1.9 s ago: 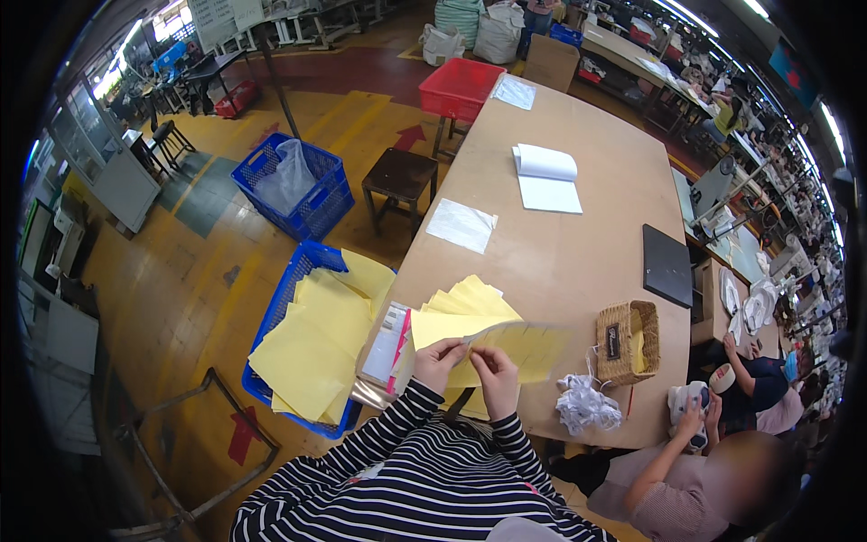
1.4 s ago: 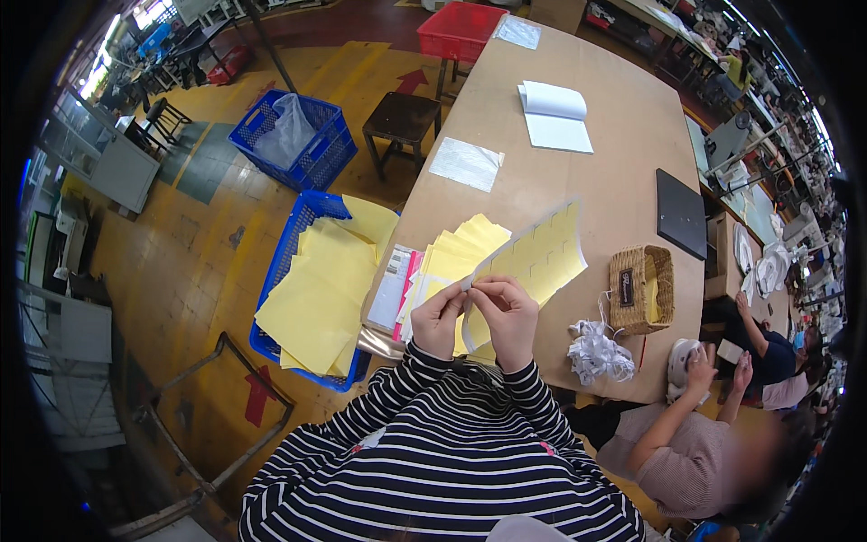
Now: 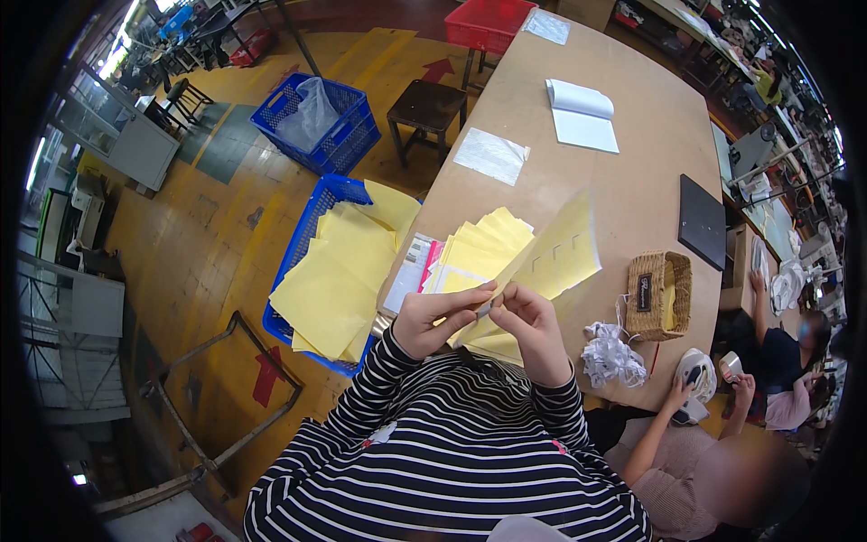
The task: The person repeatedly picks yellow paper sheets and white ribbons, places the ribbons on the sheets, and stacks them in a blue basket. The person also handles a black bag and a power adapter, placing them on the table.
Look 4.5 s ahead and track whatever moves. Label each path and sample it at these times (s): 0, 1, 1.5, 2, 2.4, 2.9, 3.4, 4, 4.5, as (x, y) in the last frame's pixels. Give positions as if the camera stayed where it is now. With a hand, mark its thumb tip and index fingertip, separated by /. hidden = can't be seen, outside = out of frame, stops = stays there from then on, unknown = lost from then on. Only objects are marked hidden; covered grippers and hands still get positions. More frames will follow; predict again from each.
yellow paper sheet: (539, 275) (511, 272) (534, 305) (538, 290) (540, 286) (549, 297) (498, 262) (491, 252) (459, 221)
white ribbon strips: (485, 309) (492, 288) (508, 293) (489, 287) (488, 278) (496, 299) (538, 295) (561, 301) (586, 310)
left hand: (469, 310)/(484, 289) (440, 284)/(440, 274) (474, 316)/(479, 302) (428, 260)/(428, 254) (451, 266)/(451, 261) (430, 244)/(431, 239) (353, 193)/(360, 187) (326, 208)/(315, 192) (303, 224)/(305, 214)
right hand: (491, 314)/(490, 309) (501, 303)/(510, 299) (505, 309)/(516, 308) (502, 294)/(513, 283) (490, 291)/(502, 275) (500, 289)/(510, 274) (573, 288)/(581, 278) (629, 300)/(631, 297) (683, 318)/(681, 314)

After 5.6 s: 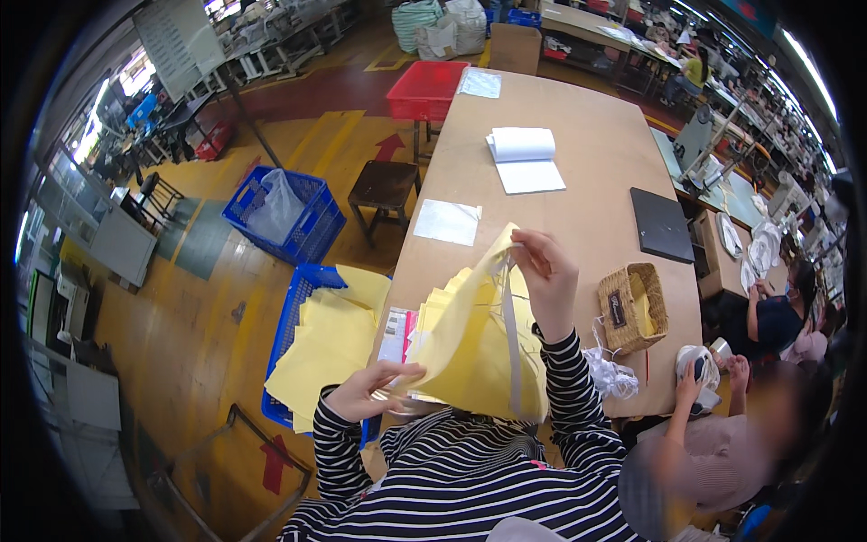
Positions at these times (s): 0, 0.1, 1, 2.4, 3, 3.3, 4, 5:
yellow paper sheet: (477, 339) (477, 327) (429, 335) (439, 328) (421, 298) (418, 324) (437, 321) (447, 345)
white ribbon strips: (509, 318) (501, 322) (473, 314) (524, 313) (553, 301) (501, 325) (481, 316) (546, 268)
left hand: (402, 396)/(409, 361) (416, 394)/(416, 337) (376, 311)/(382, 303) (325, 313)/(328, 309) (289, 325)/(292, 319) (309, 326)/(310, 325) (418, 344)/(408, 312) (393, 340)/(398, 330)
right hand: (514, 252)/(513, 232) (495, 277)/(491, 256) (492, 316)/(490, 304) (565, 315)/(563, 304) (617, 311)/(623, 291) (526, 309)/(534, 257) (437, 360)/(427, 359) (572, 260)/(563, 232)

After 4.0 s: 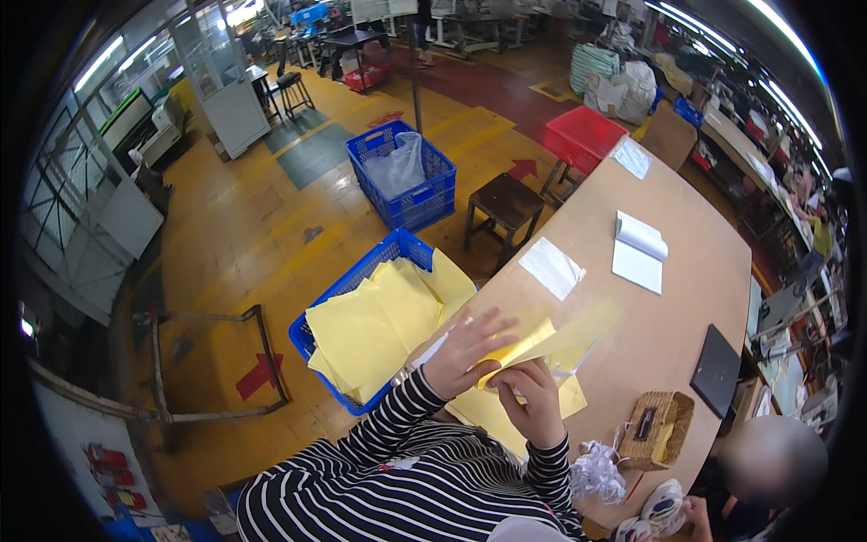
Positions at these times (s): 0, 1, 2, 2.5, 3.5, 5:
yellow paper sheet: (526, 352) (512, 375) (482, 332) (504, 338) (488, 389) (474, 356)
white ribbon strips: (565, 369) (626, 356) (661, 388) (606, 381) (549, 383) (620, 403)
left hand: (496, 362)/(506, 331) (473, 346)/(482, 340) (401, 330)/(403, 327) (423, 349)/(438, 335) (434, 422)/(449, 414) (418, 329)/(428, 324)
right hand: (505, 385)/(500, 380) (651, 362)/(655, 334) (705, 400)/(706, 387) (644, 391)/(675, 351) (561, 372)/(546, 364) (648, 414)/(663, 388)

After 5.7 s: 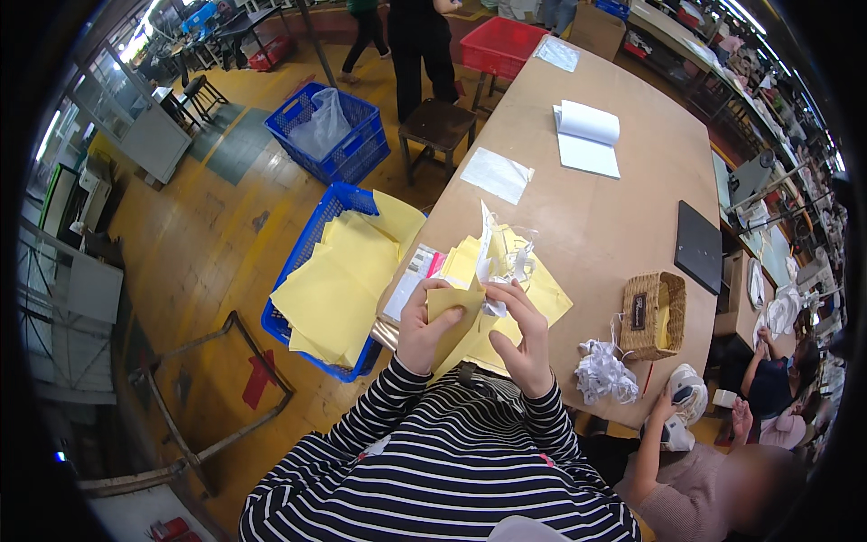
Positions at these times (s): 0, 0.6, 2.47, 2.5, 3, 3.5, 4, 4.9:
yellow paper sheet: (461, 312) (444, 307) (447, 303) (447, 303) (456, 282) (463, 285) (462, 306) (440, 339)
white ribbon strips: (504, 268) (556, 294) (500, 307) (500, 308) (519, 298) (518, 319) (558, 295) (522, 349)
left hand: (458, 311)/(449, 290) (399, 284)/(398, 261) (359, 319)/(374, 326) (359, 321)/(373, 326) (370, 304)/(390, 301) (385, 268)/(389, 269) (350, 296)/(352, 294) (358, 336)/(360, 336)
right hand: (493, 319)/(488, 295) (601, 293)/(594, 288) (468, 334)/(466, 313) (468, 335)/(467, 317) (466, 324)/(472, 320) (541, 318)/(545, 316) (565, 283)/(593, 228) (504, 336)/(502, 322)

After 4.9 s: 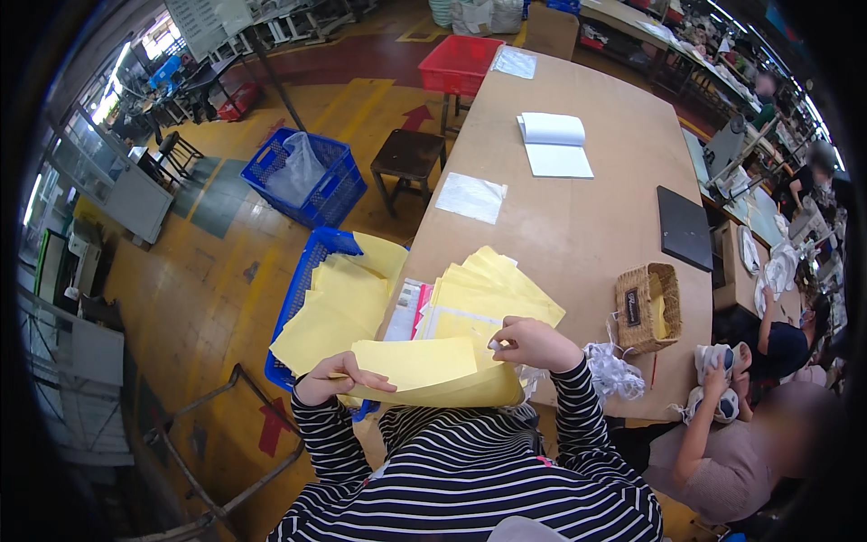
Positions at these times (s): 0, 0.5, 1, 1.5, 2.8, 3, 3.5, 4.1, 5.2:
yellow paper sheet: (433, 373) (477, 398) (469, 350) (437, 323) (327, 319) (338, 318) (344, 330) (333, 328) (333, 328)
white ribbon strips: (518, 369) (538, 306) (505, 317) (575, 295) (612, 351) (615, 351) (618, 353) (613, 350) (620, 355)
left hand: (354, 382)/(356, 381) (400, 408)/(441, 386) (470, 343)/(480, 324) (378, 313)/(393, 305) (288, 342)/(278, 345) (303, 365)/(295, 372) (312, 374)/(305, 376) (363, 350)/(352, 341) (434, 322)/(434, 295)
right hand: (497, 359)/(493, 345) (535, 299)/(533, 287) (526, 302)/(524, 293) (634, 289)/(634, 274) (626, 355)/(633, 347) (633, 349)/(639, 342) (638, 335)/(643, 329) (633, 352)/(636, 351) (615, 372)/(616, 374)

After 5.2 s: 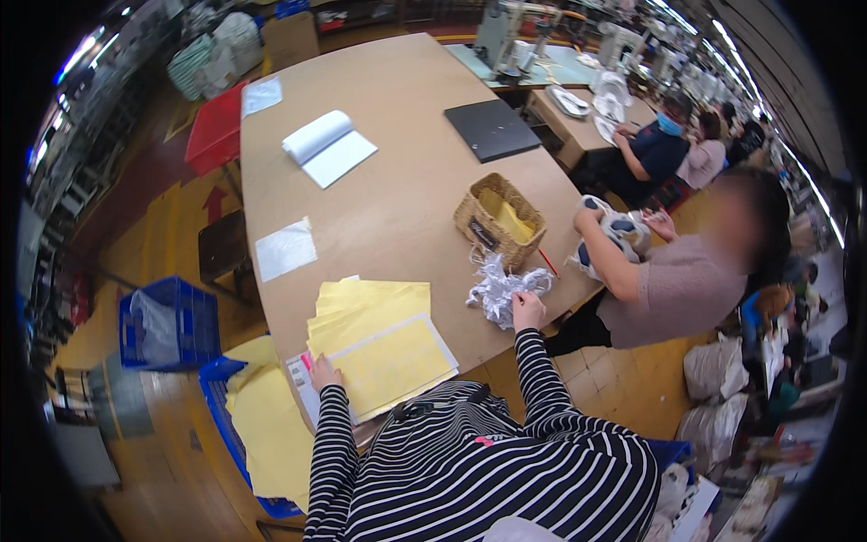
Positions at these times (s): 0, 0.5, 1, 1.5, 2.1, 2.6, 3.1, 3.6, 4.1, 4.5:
yellow paper sheet: (390, 366) (396, 366) (391, 366) (327, 364) (338, 363) (331, 341) (316, 336) (318, 329) (338, 354) (364, 363)
left hand: (340, 373)/(321, 353) (341, 380)/(328, 363) (340, 375)/(335, 372) (335, 382)/(331, 377) (340, 387)/(326, 376) (337, 396)/(319, 376) (318, 398)/(308, 382) (332, 388)/(323, 372) (346, 404)/(329, 382) (333, 410)/(327, 398)
right hand: (513, 295)/(517, 295) (486, 290)/(488, 287) (429, 325)/(429, 321) (336, 380)/(327, 371) (335, 379)/(334, 375) (335, 391)/(334, 385) (327, 403)/(315, 387) (339, 389)/(331, 380) (357, 398)/(353, 395) (353, 408)/(353, 403)

